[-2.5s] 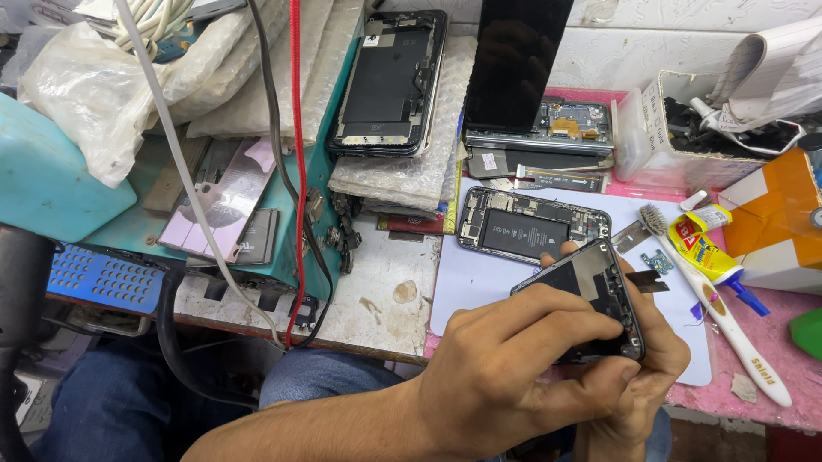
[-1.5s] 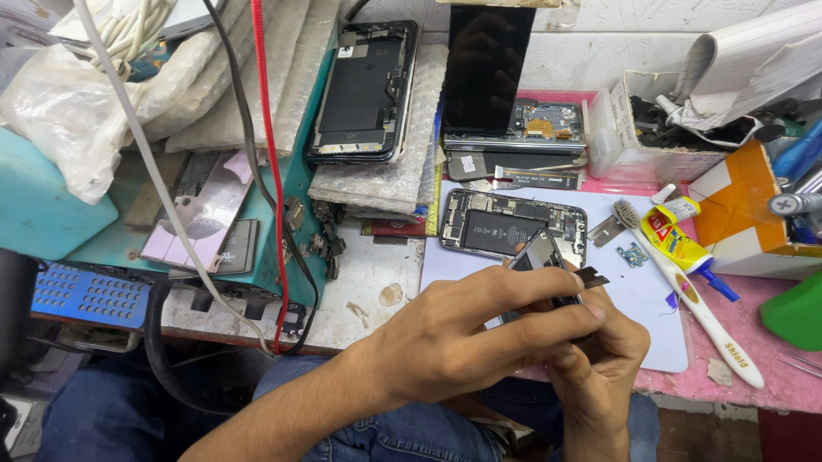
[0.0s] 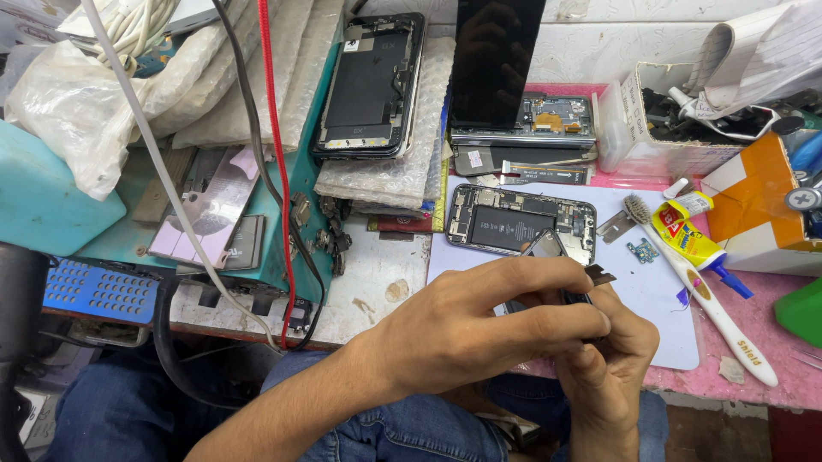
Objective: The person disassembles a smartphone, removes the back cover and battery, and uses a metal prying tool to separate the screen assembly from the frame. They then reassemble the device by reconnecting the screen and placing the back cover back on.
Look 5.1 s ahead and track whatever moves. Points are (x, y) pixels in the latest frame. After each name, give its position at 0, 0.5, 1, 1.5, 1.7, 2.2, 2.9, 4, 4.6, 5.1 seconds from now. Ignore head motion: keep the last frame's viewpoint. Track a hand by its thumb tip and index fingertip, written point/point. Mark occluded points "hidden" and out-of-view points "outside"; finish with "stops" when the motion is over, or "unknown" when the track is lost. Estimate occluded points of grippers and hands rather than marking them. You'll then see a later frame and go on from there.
black phone screen assembly: (546, 269) (537, 299) (551, 313) (557, 316) (566, 320) (545, 314) (531, 304) (538, 308) stops
thin metal prying blade: (598, 275) (592, 297) (583, 296) (580, 297) (582, 300) (580, 296) (574, 287) (571, 291) hidden hidden
left hand: (560, 350)/(595, 326) (568, 354)/(592, 325) (555, 344)/(588, 331) (559, 343)/(593, 346) (569, 347)/(606, 354) (578, 356)/(596, 340) (558, 345)/(571, 327) (555, 344)/(550, 332) (544, 333)/(572, 323) (546, 338)/(583, 328)
right hand: (585, 354)/(561, 313) (587, 349)/(558, 315) (588, 341)/(556, 307) (588, 341)/(558, 305) (587, 340)/(557, 306) (587, 339)/(555, 306) (582, 326)/(552, 317) (577, 335)/(549, 307) (583, 333)/(555, 310) (573, 334)/(551, 305)

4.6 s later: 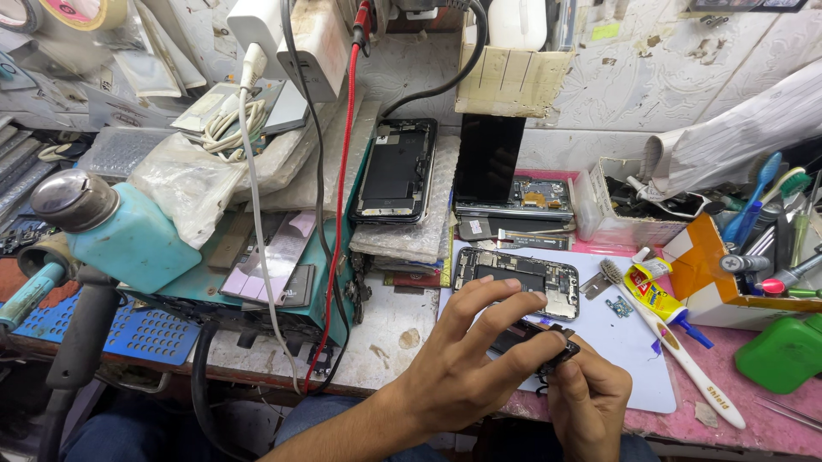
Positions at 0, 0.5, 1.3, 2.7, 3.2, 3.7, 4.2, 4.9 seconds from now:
black phone screen assembly: (529, 341) (529, 341) (545, 331) (581, 340) (567, 350) (563, 348) (555, 352) (539, 354)
left hand: (535, 354)/(554, 339) (537, 358)/(562, 343) (525, 322)/(523, 273) (578, 416)/(587, 378) (573, 403)/(553, 375) (555, 381)/(541, 374) (523, 358)/(515, 353) (531, 329)/(527, 279)
right hand: (568, 366)/(544, 349) (560, 365)/(540, 344) (575, 352)/(559, 324) (565, 353)/(541, 332) (569, 348)/(535, 343) (567, 348)/(535, 346) (573, 355)/(542, 337) (570, 359)/(549, 340)

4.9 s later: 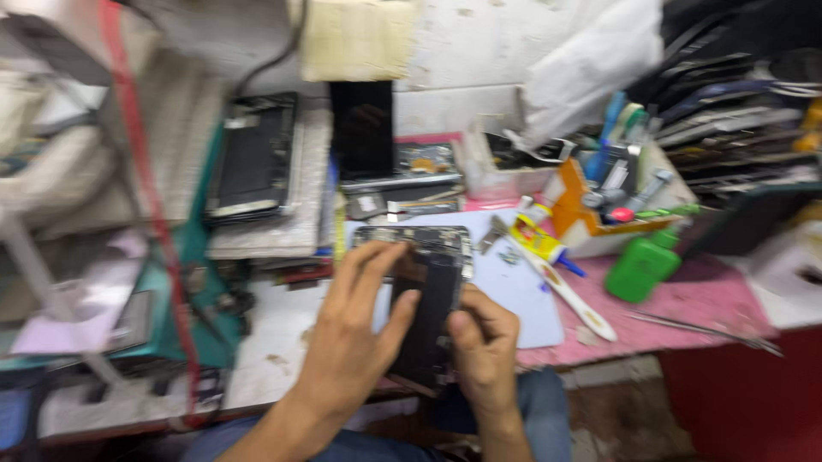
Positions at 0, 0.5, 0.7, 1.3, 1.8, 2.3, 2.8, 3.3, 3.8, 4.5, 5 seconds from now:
black phone screen assembly: (425, 318) (426, 313) (422, 314) (421, 336) (412, 341) (403, 359) (392, 371) (387, 377) (385, 379) (381, 381) (361, 358)
thin metal prying blade: hidden hidden hidden hidden (429, 321) (422, 326) (427, 327) (423, 337) (422, 343) (414, 356) (451, 332)
left hand: (412, 296)/(399, 245) (441, 345)/(422, 245) (440, 384)/(430, 245) (450, 362)/(439, 253) (439, 346)/(421, 261) (404, 286)/(407, 274) (415, 313)/(420, 288) (414, 313)/(418, 293) (411, 312)/(417, 295) (410, 312)/(415, 295) (370, 274)/(396, 272)
right hand: (457, 316)/(440, 301) (441, 324)/(441, 302) (437, 330)/(437, 300) (447, 318)/(440, 300) (437, 329)/(431, 304) (419, 338)/(415, 309) (426, 330)/(426, 316) (416, 342)/(417, 328) (411, 352)/(412, 340) (405, 361)/(407, 350) (454, 327)/(454, 318)

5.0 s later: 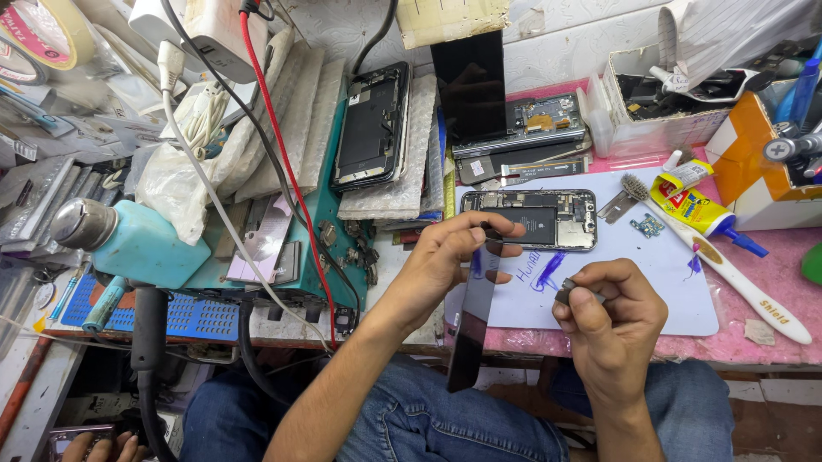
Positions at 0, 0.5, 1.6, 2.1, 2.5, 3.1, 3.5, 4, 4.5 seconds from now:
black phone screen assembly: (474, 311) (497, 320) (497, 323) (496, 323) (496, 324) (496, 325) (494, 326) (488, 286) (488, 271)
thin metal prying blade: (573, 294) (536, 301) (529, 323) (528, 333) (523, 345) (524, 350) (536, 359) (556, 268) (552, 255)
left hand: (483, 231)/(511, 229) (513, 257)/(521, 240) (514, 260)/(524, 242) (513, 259)/(523, 243) (512, 258)/(523, 242) (513, 260)/(523, 244) (510, 260)/(515, 239) (499, 252)/(488, 220) (513, 278)/(497, 247)
right hand: (576, 289)/(578, 279) (533, 302)/(533, 285) (520, 326)/(514, 313) (520, 345)/(515, 335) (516, 357)/(507, 350) (514, 371)/(508, 365) (532, 371)/(522, 357) (560, 274)/(561, 253) (558, 260)/(576, 233)

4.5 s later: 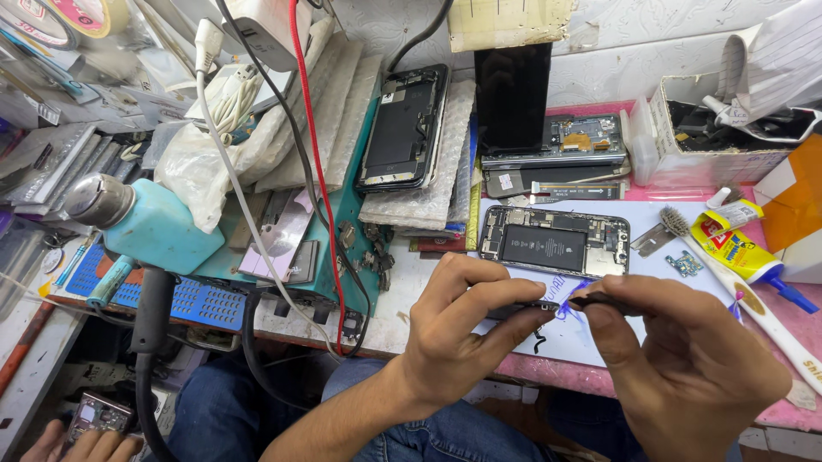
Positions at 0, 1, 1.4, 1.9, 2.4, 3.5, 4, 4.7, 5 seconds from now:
black phone screen assembly: (520, 309) (519, 323) (527, 322) (538, 328) (537, 321) (538, 322) (541, 326) (534, 318) (532, 312)
thin metal prying blade: (593, 300) (587, 335) (588, 333) (596, 338) (599, 336) (589, 343) (589, 349) (582, 338) (576, 331)
left hand: (546, 319)/(535, 286) (559, 347)/(506, 256) (556, 340)/(524, 274) (560, 346)/(542, 298) (554, 336)/(575, 329) (562, 343)/(568, 339) (558, 345)/(572, 340) (549, 337)/(567, 325) (551, 328)/(561, 318)
right hand: (600, 307)/(624, 280) (609, 348)/(620, 327) (606, 336)/(622, 321) (607, 338)/(616, 320) (609, 340)/(619, 317) (594, 354)/(631, 342) (591, 363)/(626, 355) (587, 350)/(627, 342) (583, 329)/(608, 331)

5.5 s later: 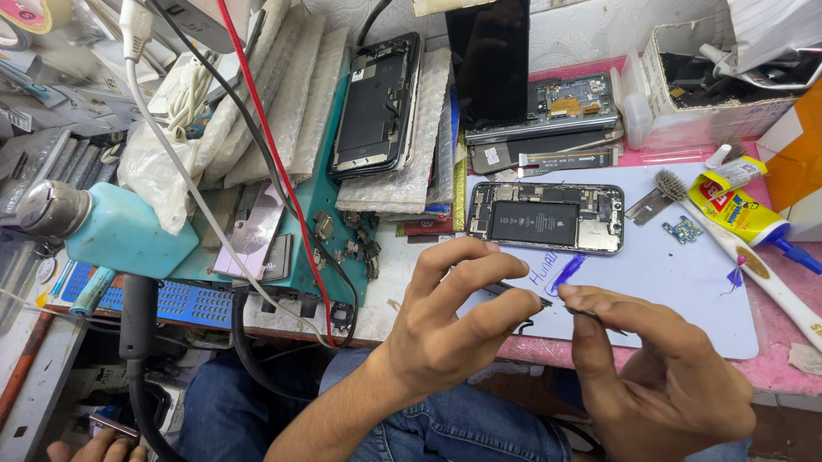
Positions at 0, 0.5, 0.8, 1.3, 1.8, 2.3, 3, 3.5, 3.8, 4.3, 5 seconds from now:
black phone screen assembly: (503, 289) (501, 285) (502, 283) (565, 327) (570, 331) (567, 329) (563, 340) (566, 346) (561, 343) (560, 346) (568, 356)
thin metal prying blade: (591, 317) (577, 315) (587, 326) (617, 339) (613, 334) (607, 329) (610, 338) (613, 345) hidden hidden hidden
left hand: (527, 303)/(531, 293) (522, 296)/(526, 290) (525, 295)/(517, 281) (547, 316)/(574, 362) (546, 315)/(573, 386) (544, 324)/(563, 364) (547, 334)/(569, 369) (548, 343)/(569, 374) (546, 342)/(564, 368) (548, 350)/(556, 371) (546, 358)/(562, 382)
right hand: (580, 303)/(610, 294) (558, 300)/(581, 291) (572, 321)/(582, 301) (625, 357)/(654, 332) (628, 341)/(655, 319) (616, 337)/(634, 319) (600, 362)/(610, 344) (651, 349)/(664, 332) (633, 360)/(634, 339) (607, 368)/(610, 348) (608, 350)/(613, 335)

